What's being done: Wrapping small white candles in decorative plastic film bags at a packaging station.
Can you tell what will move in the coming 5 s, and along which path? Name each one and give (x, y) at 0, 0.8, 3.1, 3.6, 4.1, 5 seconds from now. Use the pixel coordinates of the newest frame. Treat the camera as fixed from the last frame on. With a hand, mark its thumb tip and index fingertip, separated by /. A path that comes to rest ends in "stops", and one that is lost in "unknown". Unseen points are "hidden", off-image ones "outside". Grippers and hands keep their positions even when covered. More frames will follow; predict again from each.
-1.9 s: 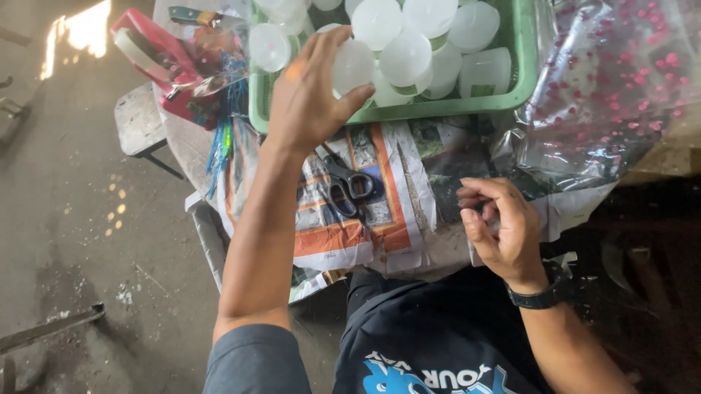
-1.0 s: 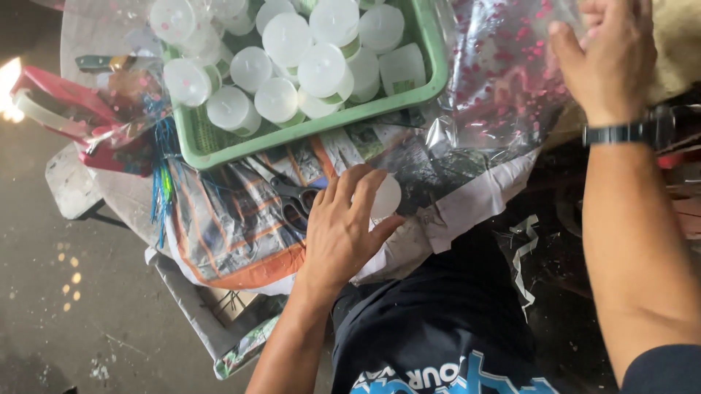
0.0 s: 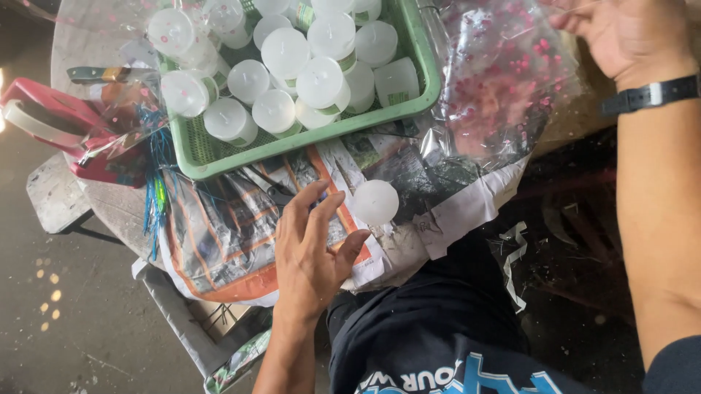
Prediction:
clear plastic bag with pink dots: (515, 60) (458, 266) (444, 261) (441, 257) (442, 254) (450, 255)
left hand: (365, 233)/(339, 198) (414, 258)/(415, 248) (418, 277)/(411, 273) (423, 276)/(412, 270) (420, 269)/(410, 266) (430, 248)/(421, 236)
right hand: outside (519, 262)/(508, 260) unknown

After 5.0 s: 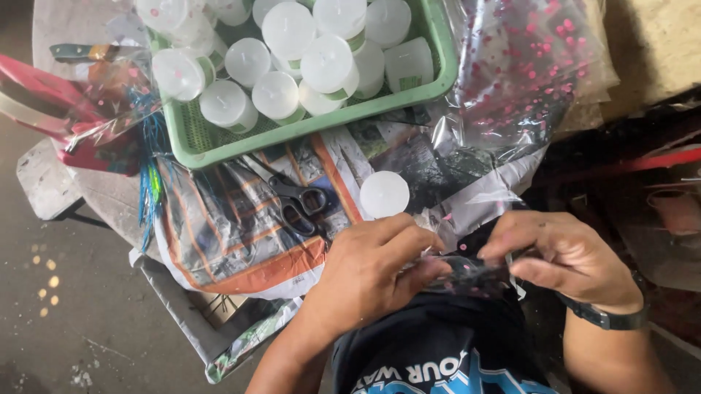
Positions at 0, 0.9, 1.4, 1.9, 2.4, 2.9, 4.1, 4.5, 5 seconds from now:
small white candle with green label: (384, 195) (384, 195) (384, 195) (384, 195) (384, 195) (384, 195) (430, 209) (429, 221) (429, 218)
clear plastic bag with pink dots: (466, 268) (440, 217) (428, 213) (408, 255) (411, 226) (397, 220) (382, 201) (378, 197) (384, 198)
left hand: (446, 263)/(435, 248) (343, 190)/(356, 195) (328, 172)/(340, 186) (326, 211)/(336, 225) (350, 227)/(360, 231) (324, 217)/(338, 223) (289, 194)/(309, 199) (290, 191)/(308, 193) (296, 199)/(315, 205)
right hand: (519, 265)/(494, 253) (531, 169)/(499, 164) (462, 247)/(508, 146) (457, 283)/(448, 214) (482, 170)/(445, 180) (478, 162)/(434, 161) (477, 190)/(408, 177) (471, 226)/(415, 182) (456, 236)/(422, 178)

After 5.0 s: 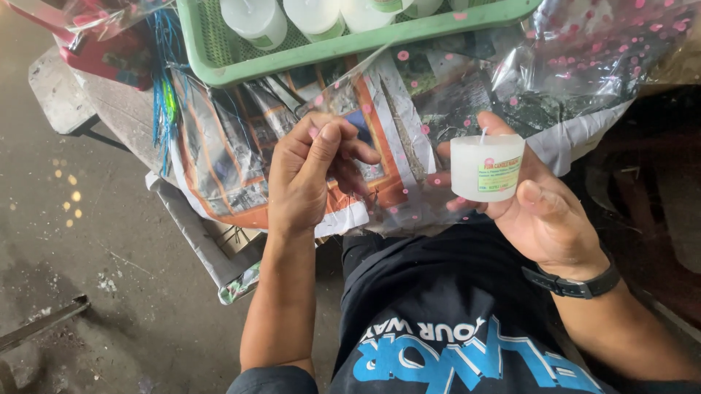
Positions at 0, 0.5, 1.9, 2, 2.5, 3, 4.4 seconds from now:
small white candle with green label: (486, 166) (482, 171) (510, 193) (507, 192) (496, 187) (491, 198) (514, 228)
clear plastic bag with pink dots: (438, 137) (432, 139) (462, 208) (461, 206) (461, 202) (470, 205) (517, 215)
left hand: (334, 127)/(353, 138) (336, 127)/(354, 137) (12, 41)/(10, 42) (27, 41)/(29, 53) (98, 59)/(125, 64) (308, 179)/(344, 179) (543, 302)/(519, 207)
right hand: (522, 190)/(484, 118) (506, 193)/(479, 123) (537, 217)/(498, 140) (534, 213)/(496, 140) (525, 208)/(484, 135) (519, 223)/(476, 142) (505, 261)/(503, 144)

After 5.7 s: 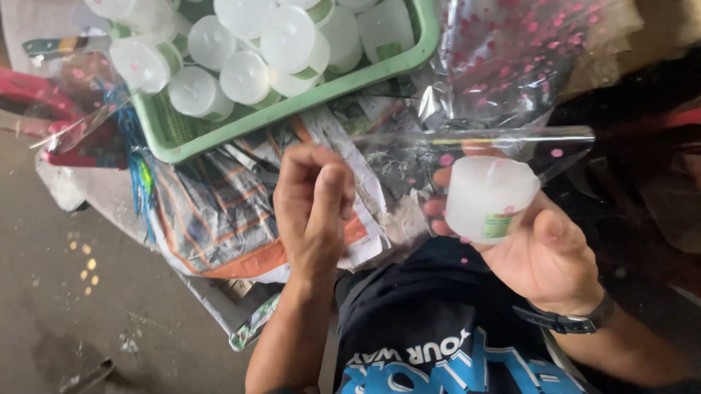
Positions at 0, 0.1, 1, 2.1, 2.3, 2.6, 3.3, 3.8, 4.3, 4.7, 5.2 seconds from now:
small white candle with green label: (490, 199) (490, 199) (443, 199) (466, 182) (480, 195) (478, 207) (513, 172) (492, 200) (457, 198) (459, 169) (441, 147)
clear plastic bag with pink dots: (471, 186) (473, 186) (416, 177) (445, 152) (458, 160) (461, 226) (492, 128) (501, 139) (478, 137) (469, 112) (439, 92)
left hand: (334, 166)/(335, 170) (339, 151)/(341, 157) (338, 151)/(313, 122) (318, 216)/(324, 112) (341, 173)/(361, 119) (336, 159)/(337, 103) (374, 233)/(420, 166) (426, 173)/(427, 182) (414, 192)/(408, 184) (444, 198)/(424, 188) (414, 174)/(404, 179)
right hand: (545, 221)/(467, 152) (543, 213)/(461, 155) (479, 205)/(429, 162) (475, 196)/(438, 160) (482, 226)/(453, 156) (472, 240)/(464, 174) (494, 199)/(504, 144) (520, 213)/(464, 170) (484, 219)/(446, 181) (459, 200)/(441, 174) (435, 174)/(422, 140)

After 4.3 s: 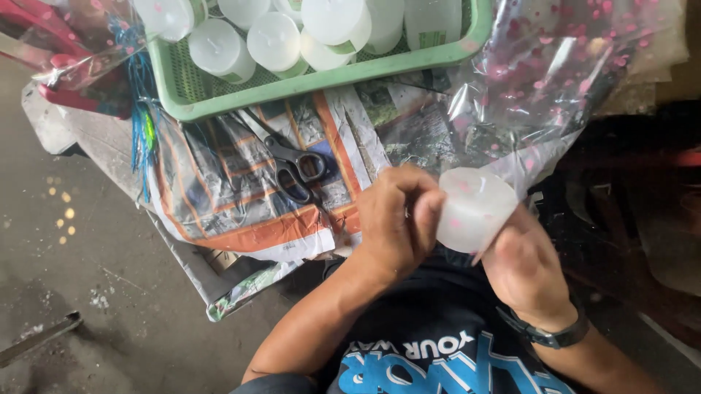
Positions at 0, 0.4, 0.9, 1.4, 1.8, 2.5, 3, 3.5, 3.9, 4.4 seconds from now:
small white candle with green label: (474, 210) (481, 182) (468, 157) (434, 166) (438, 164) (441, 161) (437, 166) (436, 164) (455, 154) (462, 177)
clear plastic bag with pink dots: (509, 153) (507, 127) (478, 100) (436, 116) (436, 111) (445, 104) (434, 106) (436, 108) (471, 91) (459, 121)
left hand: (437, 199)/(430, 189) (468, 210)/(447, 196) (439, 180)/(427, 184) (348, 181)/(343, 187) (112, 169)/(125, 165) (105, 89)/(96, 84) (13, 91)/outside unknown
right hand: (500, 236)/(463, 190) (478, 213)/(460, 183) (459, 184)/(447, 145) (427, 190)/(429, 135) (435, 185)/(431, 135) (438, 184)/(436, 132) (433, 190)/(434, 137) (433, 188)/(434, 132) (451, 178)/(446, 122) (456, 219)/(461, 141)

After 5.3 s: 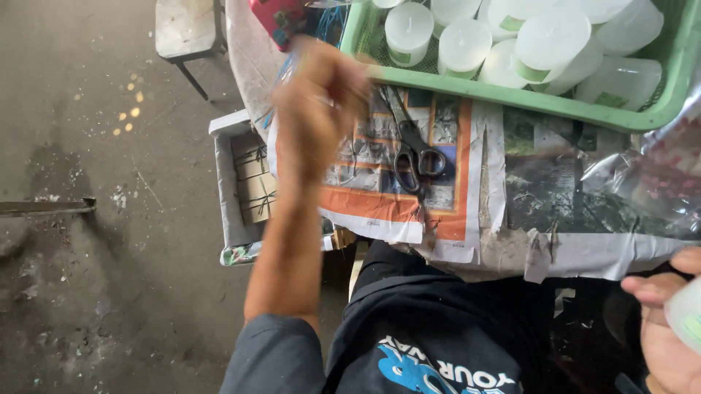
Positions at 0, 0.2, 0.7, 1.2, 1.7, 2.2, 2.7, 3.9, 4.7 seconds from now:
small white candle with green label: (687, 314) (663, 270) (666, 255) (580, 196) (553, 191) (559, 192) (560, 192) (547, 195) (544, 195)
clear plastic bag with pink dots: (687, 290) (663, 213) (623, 205) (579, 184) (549, 174) (561, 175) (564, 173) (558, 174) (549, 175)
left hand: (350, 66)/(355, 91) outside outside/(262, 23) (255, 41)/(266, 44) (509, 194)/(519, 197) (533, 212)/(547, 216) (543, 214)/(554, 214) (563, 174)/(565, 176) (557, 213)/(570, 166)
right hand: outside/(693, 276) (648, 283)/(639, 272) (647, 277)/(686, 253) (551, 226)/(603, 171) (538, 222)/(595, 159) (525, 223)/(579, 162) (533, 216)/(583, 160) (520, 215)/(555, 185) (523, 215)/(549, 170)

